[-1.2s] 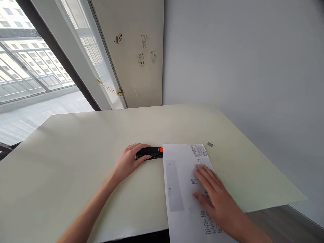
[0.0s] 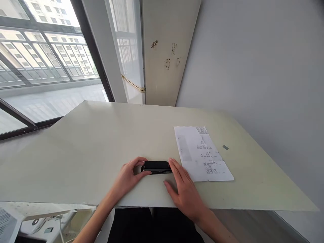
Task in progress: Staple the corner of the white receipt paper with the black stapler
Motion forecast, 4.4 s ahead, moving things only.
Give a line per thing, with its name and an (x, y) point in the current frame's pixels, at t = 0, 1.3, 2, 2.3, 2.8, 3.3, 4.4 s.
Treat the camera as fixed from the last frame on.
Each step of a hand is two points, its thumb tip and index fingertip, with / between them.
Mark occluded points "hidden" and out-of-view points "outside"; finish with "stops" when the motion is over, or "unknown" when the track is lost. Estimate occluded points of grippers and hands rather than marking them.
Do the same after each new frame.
black stapler with orange button: (157, 167) (156, 169) (160, 176) (165, 174) (160, 161) (147, 139) (141, 121)
left hand: (151, 171)/(148, 163) (127, 166)/(129, 160) (143, 146)/(147, 144) (140, 148)/(144, 147) (135, 152)/(145, 154) (128, 134)/(140, 138) (136, 142)/(147, 142)
right hand: (168, 182)/(170, 160) (161, 175)/(160, 158) (163, 164)/(158, 174) (169, 165)/(163, 170) (159, 162)/(161, 159) (143, 138)/(148, 137) (140, 153)/(139, 153)

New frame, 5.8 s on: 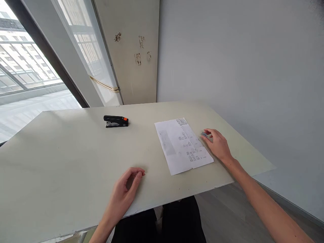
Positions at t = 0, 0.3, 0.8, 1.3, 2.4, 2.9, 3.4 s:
strip of staples: (209, 136) (148, 175) hidden hidden hidden hidden hidden
strip of staples: (205, 134) (145, 171) hidden hidden hidden hidden hidden
left hand: (143, 174)/(145, 176) (140, 164)/(151, 170) outside unknown
right hand: (203, 135)/(203, 131) (152, 178)/(143, 168) (105, 239)/(85, 230) (121, 210)/(113, 206) (123, 207)/(114, 207) (123, 207)/(114, 208) (109, 222)/(105, 221)

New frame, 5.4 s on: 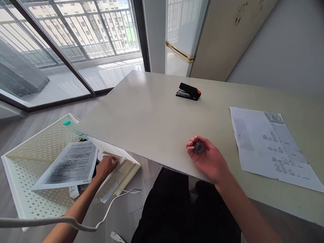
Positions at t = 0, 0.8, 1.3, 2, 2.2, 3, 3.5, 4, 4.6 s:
black stapler with orange button: (188, 92) (188, 92) (188, 92) (188, 92) (188, 92) (188, 92) (188, 92) (182, 91) (161, 95)
bunch of staple strips: (199, 146) (198, 146) (198, 147) (195, 147) (213, 138) (231, 99) hidden hidden hidden
strip of staples: hidden hidden hidden (157, 130) (214, 136) hidden hidden hidden hidden
right hand: (196, 138)/(199, 138) (196, 138)/(197, 139) (194, 137)/(197, 138) (192, 135)/(189, 131) (210, 127)/(210, 125) (226, 87)/(225, 97) (198, 85)/(197, 86) (186, 88)/(185, 95) (170, 96)/(171, 93)

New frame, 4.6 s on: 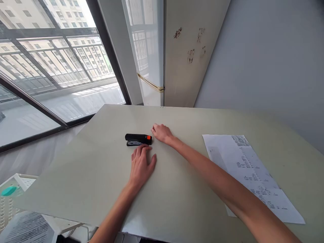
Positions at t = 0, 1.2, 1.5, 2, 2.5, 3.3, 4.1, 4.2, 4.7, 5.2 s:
black stapler with orange button: (138, 140) (135, 131) (135, 131) (135, 131) (135, 131) (135, 131) (135, 131) (135, 131) (135, 127) (210, 153)
white receipt paper: (245, 175) (218, 179) (193, 192) (163, 188) (158, 181) (155, 178) (163, 177) stops
left hand: (153, 156)/(152, 150) (149, 148)/(147, 142) (148, 150)/(146, 143) (154, 163)/(153, 151) (145, 161)/(142, 150) (143, 157)/(139, 147) (146, 152)/(143, 144) (144, 143)/(139, 136) (140, 127)/(132, 125) (212, 156)/(206, 149)
right hand: (149, 134)/(150, 130) (217, 183)/(213, 166) (197, 189)/(192, 169) (206, 203)/(196, 184) (221, 150)/(214, 149) (221, 151)/(215, 152) (220, 151)/(214, 153) (220, 151)/(213, 153) (219, 151)/(213, 154) (217, 161)/(217, 146)

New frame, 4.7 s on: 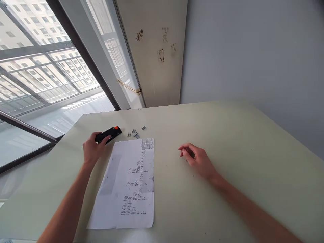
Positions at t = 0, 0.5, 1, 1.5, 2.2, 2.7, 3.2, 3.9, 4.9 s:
black stapler with orange button: (108, 136) (173, 153) (179, 155) (183, 153) (184, 154) (184, 155) (184, 153) (178, 161) (177, 162)
white receipt paper: (127, 182) (127, 182) (127, 182) (127, 182) (127, 182) (127, 182) (127, 182) (128, 189) (129, 188)
left hand: (110, 136)/(104, 134) (171, 156)/(168, 150) (171, 163)/(168, 148) (168, 166)/(164, 147) (149, 153)/(151, 150) unknown
right hand: (183, 150)/(180, 153) (179, 160)/(179, 145) (180, 160)/(179, 154) (183, 156)/(183, 151) (183, 158)/(184, 152) (183, 158)/(184, 153) (184, 158)/(185, 152) (177, 163)/(177, 158) (186, 152)/(182, 152)

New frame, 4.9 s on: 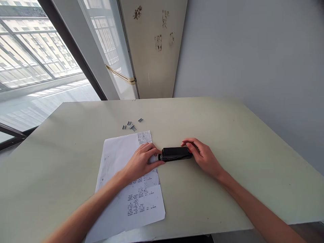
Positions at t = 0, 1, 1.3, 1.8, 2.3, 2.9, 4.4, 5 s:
black stapler with orange button: (177, 154) (183, 152) stops
white receipt paper: (129, 184) (129, 184) (113, 180) stops
strip of staples: hidden hidden hidden hidden hidden (128, 124) (157, 150) (160, 153)
left hand: (164, 162)/(161, 157) (153, 163)/(151, 153) (143, 155)/(140, 145) (133, 125)/(130, 126) (132, 127)/(133, 124) (132, 127)/(130, 125) (161, 152)/(158, 150) (164, 155)/(160, 155)
right hand: (189, 144)/(182, 144) (182, 155)/(183, 151) stops

